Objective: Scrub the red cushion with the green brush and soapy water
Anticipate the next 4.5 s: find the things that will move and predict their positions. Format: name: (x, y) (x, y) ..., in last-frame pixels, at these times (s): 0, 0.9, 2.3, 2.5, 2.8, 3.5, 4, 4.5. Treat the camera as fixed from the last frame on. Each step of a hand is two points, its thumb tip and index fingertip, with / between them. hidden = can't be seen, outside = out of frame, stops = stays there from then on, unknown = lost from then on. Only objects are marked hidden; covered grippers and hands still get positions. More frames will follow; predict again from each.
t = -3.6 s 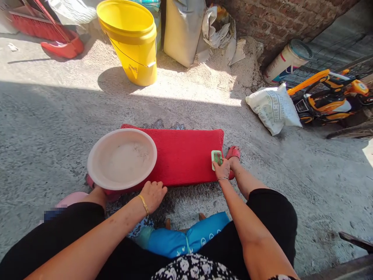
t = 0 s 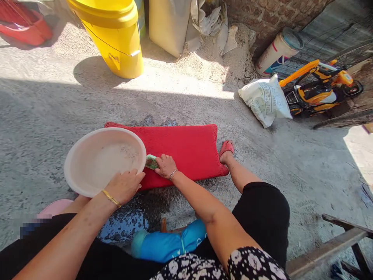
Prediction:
green scrub brush: (152, 163) (155, 153) (221, 139) (221, 141) (153, 150) (213, 151) (171, 171) (185, 169)
left hand: (139, 183)/(140, 181) (142, 190)/(145, 189) (148, 187)/(153, 188) (150, 191)/(153, 192) (148, 191)/(151, 191) (148, 191)/(151, 190) (138, 183)/(143, 182) (138, 184)/(144, 182)
right hand: (156, 170)/(156, 161) (158, 159)/(160, 151) (219, 138)/(226, 137) (216, 141)/(222, 140) (154, 156)/(158, 150) (209, 155)/(216, 152) (172, 177)/(175, 169) (184, 174)/(188, 169)

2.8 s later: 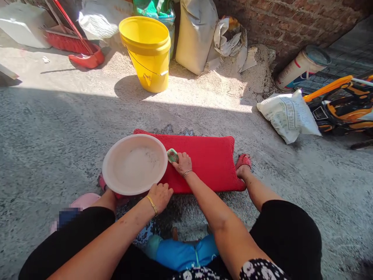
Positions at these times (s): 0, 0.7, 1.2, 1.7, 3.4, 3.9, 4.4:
green scrub brush: (173, 156) (230, 163) (187, 179) (201, 178) (205, 173) (207, 166) (194, 167)
left hand: (167, 195)/(169, 196) (168, 195)/(170, 194) (161, 185)/(164, 186) (161, 186)/(164, 186) (162, 188)/(166, 189) (165, 188)/(169, 189) (163, 190)/(166, 191)
right hand: (173, 162)/(177, 156) (226, 167)/(233, 165) (188, 185)/(191, 177) (199, 183)/(204, 178) (205, 177)/(209, 174) (206, 170)/(210, 166) (194, 171)/(198, 167)

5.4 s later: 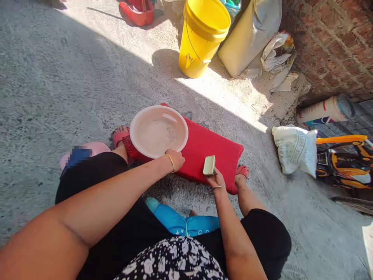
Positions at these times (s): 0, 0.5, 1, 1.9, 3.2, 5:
green scrub brush: (206, 163) (208, 166) (209, 166) (189, 171) (226, 175) (227, 179)
left hand: (180, 162)/(181, 165) (180, 162)/(181, 164) (179, 157)/(180, 157) (176, 150)/(179, 148) (175, 150)/(178, 150) (176, 148)/(177, 144)

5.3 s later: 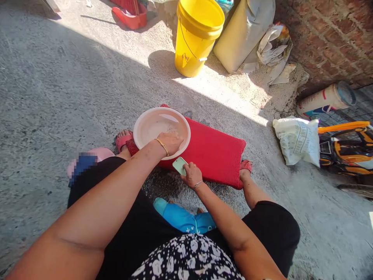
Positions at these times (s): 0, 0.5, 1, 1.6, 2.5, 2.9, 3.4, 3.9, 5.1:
green scrub brush: (181, 166) (233, 185) (167, 172) (228, 193) (214, 191) (216, 160) (212, 133) (243, 149) (230, 137)
left hand: (179, 148)/(180, 144) (182, 147)/(183, 143) (177, 149)/(179, 145) (181, 147)/(183, 144) (188, 150)/(188, 148) (187, 151)/(186, 150) (186, 154)/(185, 153) (185, 158)/(185, 159) (186, 158)/(185, 160)
right hand: (181, 176)/(184, 168) (227, 189)/(232, 190) (170, 179)/(169, 171) (230, 200)/(230, 196) (218, 201)/(217, 196) (214, 167)/(217, 162) (211, 139)/(214, 135) (238, 151)/(242, 151) (226, 141)/(231, 140)

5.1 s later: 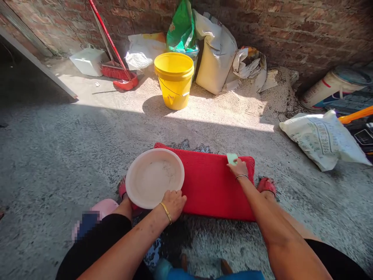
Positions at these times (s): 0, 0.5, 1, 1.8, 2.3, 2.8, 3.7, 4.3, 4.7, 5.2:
green scrub brush: (233, 159) (205, 160) (243, 174) (266, 189) (195, 178) (252, 194) (255, 198) (221, 185) (246, 191) (203, 167)
left hand: (181, 202)/(183, 203) (180, 202)/(182, 204) (180, 210)/(183, 208) (183, 209)/(185, 207) (183, 205)/(185, 204) (180, 209)/(182, 208) (180, 210)/(182, 208) (183, 209)/(185, 208) (180, 208)/(182, 209) (184, 204)/(186, 207)
right hand: (229, 165)/(234, 162) (205, 168)/(207, 161) (238, 180)/(243, 178) (256, 192)/(262, 191) (197, 189)/(199, 181) (239, 196)/(245, 194) (247, 201)/(253, 200) (218, 194)/(222, 188) (239, 195)/(245, 195) (202, 176)/(205, 169)

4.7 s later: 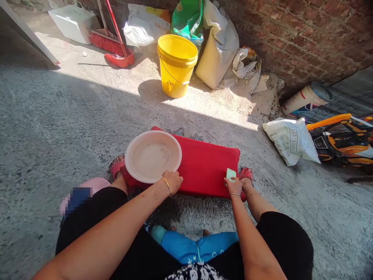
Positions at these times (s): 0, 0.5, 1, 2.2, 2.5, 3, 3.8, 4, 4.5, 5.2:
green scrub brush: (231, 175) (197, 153) (232, 179) (219, 182) (199, 180) (219, 183) (214, 182) (230, 186) (184, 187) (195, 186)
left hand: (178, 182)/(179, 184) (181, 179)/(182, 182) (177, 180)/(178, 179) (177, 177)/(176, 173) stops
right hand: (225, 178)/(229, 178) (195, 160)/(198, 155) (228, 183)/(231, 183) (214, 189)/(219, 185) (197, 190)/(200, 183) (216, 191)/(220, 186) (211, 189)/(215, 184) (225, 191)/(230, 189) (186, 197)/(186, 189) (196, 196)/(197, 189)

